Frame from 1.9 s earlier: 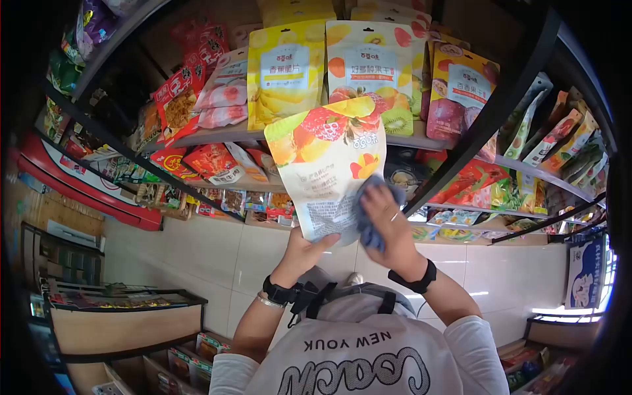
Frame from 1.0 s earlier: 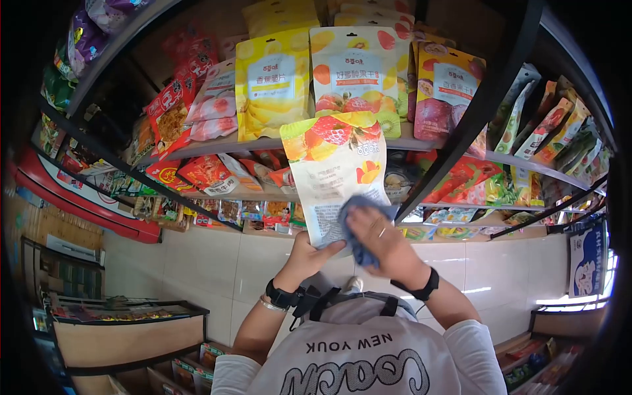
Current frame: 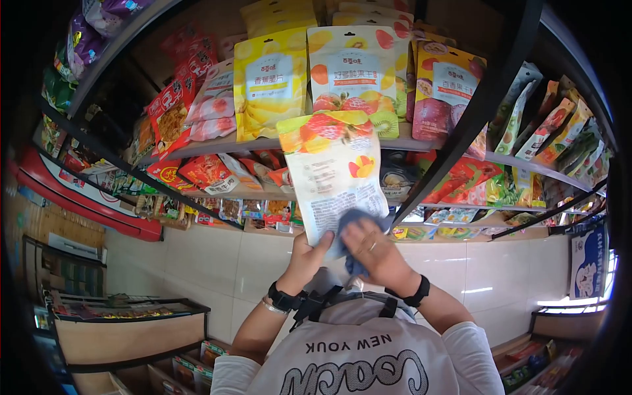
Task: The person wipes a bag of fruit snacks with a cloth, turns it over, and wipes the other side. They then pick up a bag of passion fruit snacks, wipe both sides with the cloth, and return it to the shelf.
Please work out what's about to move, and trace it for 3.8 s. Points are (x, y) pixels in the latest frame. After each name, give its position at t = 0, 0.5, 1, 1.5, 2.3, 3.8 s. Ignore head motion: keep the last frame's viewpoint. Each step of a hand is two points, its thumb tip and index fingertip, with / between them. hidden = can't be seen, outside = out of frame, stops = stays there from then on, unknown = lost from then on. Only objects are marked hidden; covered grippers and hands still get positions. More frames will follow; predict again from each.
cream mixed dried fruit snack bag: (334, 180) (306, 159) (324, 168) (335, 195) (322, 184) (333, 183)
blue-gray cloth: (357, 235) (355, 222) (385, 197) (397, 205) (361, 207) (327, 241)
left hand: (330, 235)/(335, 225) (312, 217)/(322, 201) (314, 231)/(326, 217) (324, 243)/(331, 223) (306, 221)/(328, 207) (310, 226)/(337, 216)
right hand: (359, 271)/(347, 229) (349, 259)/(344, 218) (380, 217)/(388, 175) (380, 200)/(388, 191) (351, 244)/(350, 200) (335, 276)/(308, 243)

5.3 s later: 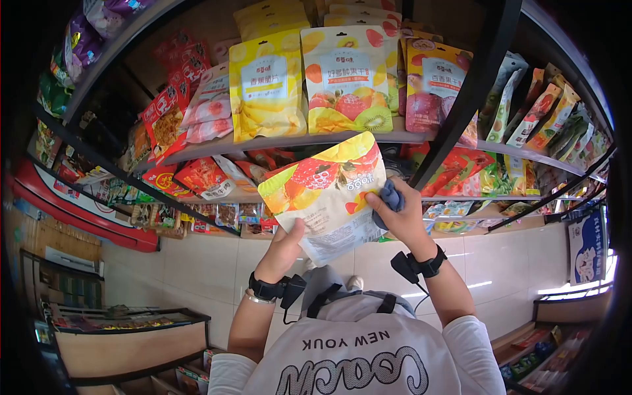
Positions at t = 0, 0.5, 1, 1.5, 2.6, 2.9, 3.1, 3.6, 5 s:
cream mixed dried fruit snack bag: (330, 202) (329, 198) (326, 209) (341, 198) (332, 204) (338, 205) (336, 203) (338, 206) (319, 195)
blue-gray cloth: (390, 200) (329, 235) (341, 204) (329, 221) (335, 238) (336, 238) (341, 214) (332, 235) (372, 203)
left hand: (298, 219)/(309, 199) (302, 218)/(329, 206) (311, 225)/(322, 208) (322, 226)/(330, 213) (304, 215)/(326, 205) (308, 218)/(330, 206) (315, 219)/(333, 205) (315, 221)/(330, 213) (315, 233)/(320, 217)
right hand: (366, 196)/(378, 193) (330, 270)/(310, 238) (341, 251)/(322, 203) (335, 257)/(308, 219) (341, 273)/(315, 235) (343, 271)/(317, 234) (340, 252)/(319, 212) (338, 272)/(313, 239) (366, 218)/(370, 182)

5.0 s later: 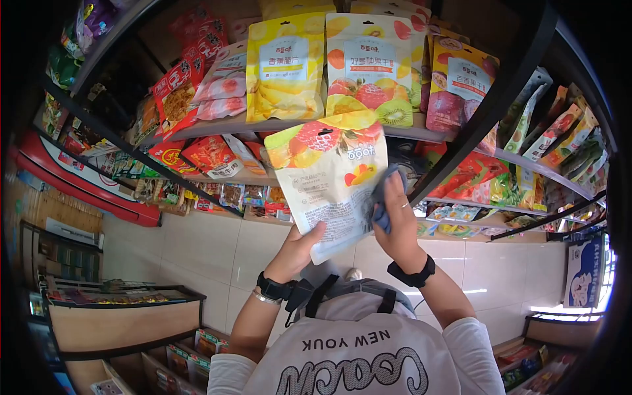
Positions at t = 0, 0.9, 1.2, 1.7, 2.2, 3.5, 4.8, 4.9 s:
cream mixed dried fruit snack bag: (331, 185) (329, 173) (328, 168) (309, 143) (274, 126) (239, 129) (251, 160) (248, 159)
blue-gray cloth: (385, 199) (368, 219) (372, 211) (337, 213) (312, 166) (249, 167) (236, 192) (238, 192)
left hand: (323, 225)/(329, 207) (329, 215)/(334, 196) (328, 210)/(332, 192) (299, 189)/(313, 173) (267, 172)/(282, 157) (218, 164)/(248, 156) (217, 193)/(255, 192) (216, 190)/(251, 187)
right hand: (377, 213)/(386, 177) (362, 252)/(351, 220) (365, 246)/(355, 207) (338, 258)/(314, 218) (307, 210)/(289, 158) (257, 205)/(232, 158) (230, 225)/(221, 177) (233, 225)/(222, 179)

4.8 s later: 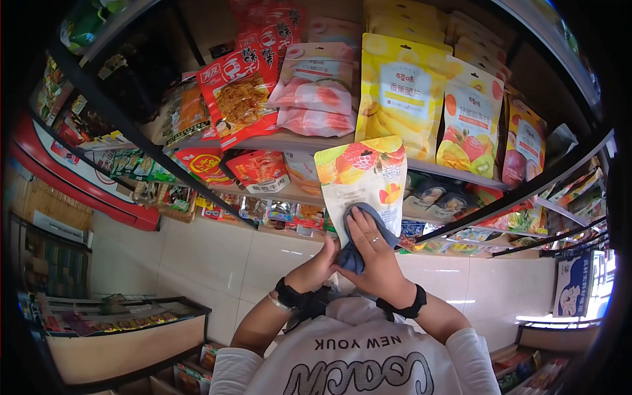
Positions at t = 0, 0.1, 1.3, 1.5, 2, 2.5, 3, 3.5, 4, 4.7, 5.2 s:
cream mixed dried fruit snack bag: (362, 194) (361, 193) (336, 201) (343, 211) (349, 207) (362, 208) (376, 210) (377, 220) (373, 217) (377, 226) (380, 218)
blue-gray cloth: (363, 235) (362, 234) (364, 242) (375, 241) (399, 235) (377, 219) (363, 229) (369, 242) (368, 220) (384, 200) (365, 217)
left hand: (325, 231)/(355, 227) (326, 228)/(354, 222) (357, 243)/(353, 217) (350, 241)/(341, 209) (335, 216)/(335, 205) (346, 231)/(352, 224) (354, 231)/(362, 219) (350, 225)/(361, 219) (347, 214)/(361, 208) (358, 231)/(366, 226) (355, 230)/(364, 222)
right hand: (344, 269)/(350, 218) (346, 267)/(348, 219) (361, 246)/(357, 231) (370, 248)/(365, 237) (392, 239)/(393, 224) (366, 251)/(367, 218) (351, 265)/(341, 232) (363, 255)/(363, 226) (369, 232)/(366, 209) (376, 214)/(372, 189) (367, 225)/(362, 203)

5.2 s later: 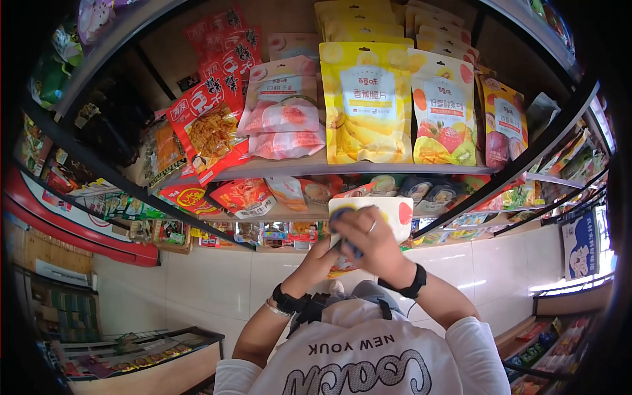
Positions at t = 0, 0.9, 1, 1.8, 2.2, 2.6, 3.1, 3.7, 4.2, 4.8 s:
cream mixed dried fruit snack bag: (365, 227) (342, 232) (343, 230) (348, 225) (354, 213) (361, 211) (360, 209) (347, 201) (342, 194) (334, 178)
blue-gray cloth: (347, 232) (357, 225) (361, 228) (401, 229) (433, 201) (363, 228) (356, 224) (388, 196) (363, 235) (368, 211)
left hand: (342, 243)/(350, 234) (329, 234)/(339, 223) (324, 235)/(334, 222) (337, 253)/(338, 234) (344, 255)/(341, 236) (352, 258)/(352, 232) (350, 257)/(353, 228) (347, 251)/(345, 223) (345, 247)/(342, 216) (340, 221)/(335, 201)
right hand: (350, 239)/(340, 219) (354, 232)/(351, 212) (359, 233)/(356, 214) (385, 219)/(387, 213) (425, 194)/(432, 183) (369, 238)/(362, 214) (357, 245)/(354, 215) (383, 207)/(388, 180) (364, 250)/(360, 230) (369, 227)/(367, 206)

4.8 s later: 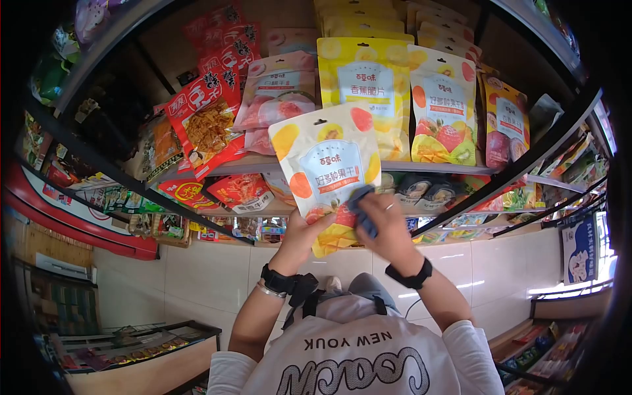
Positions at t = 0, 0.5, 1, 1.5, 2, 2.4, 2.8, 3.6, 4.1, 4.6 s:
cream mixed dried fruit snack bag: (329, 175) (327, 179) (352, 180) (331, 175) (331, 183) (339, 190) (349, 195) (316, 211) (321, 218) (333, 219)
blue-gray cloth: (362, 209) (356, 226) (349, 222) (365, 237) (377, 240) (411, 208) (398, 244) (348, 266) (336, 243) (326, 247)
left hand: (334, 218)/(330, 197) (317, 215)/(328, 205) (323, 211)/(348, 211) (302, 208)/(340, 206) (301, 213)/(336, 208) (302, 220)/(327, 214) (305, 217)/(320, 214) (332, 239)/(339, 225) (313, 228)/(330, 215) (308, 225)/(335, 222)
right hand: (363, 225)/(362, 203) (358, 242)/(355, 220) (346, 243)/(344, 218) (362, 246)/(363, 234) (374, 246)/(376, 235) (404, 205)/(408, 195) (378, 240)/(378, 222) (335, 269)/(339, 256) (331, 274)/(334, 239) (333, 266)/(323, 243)

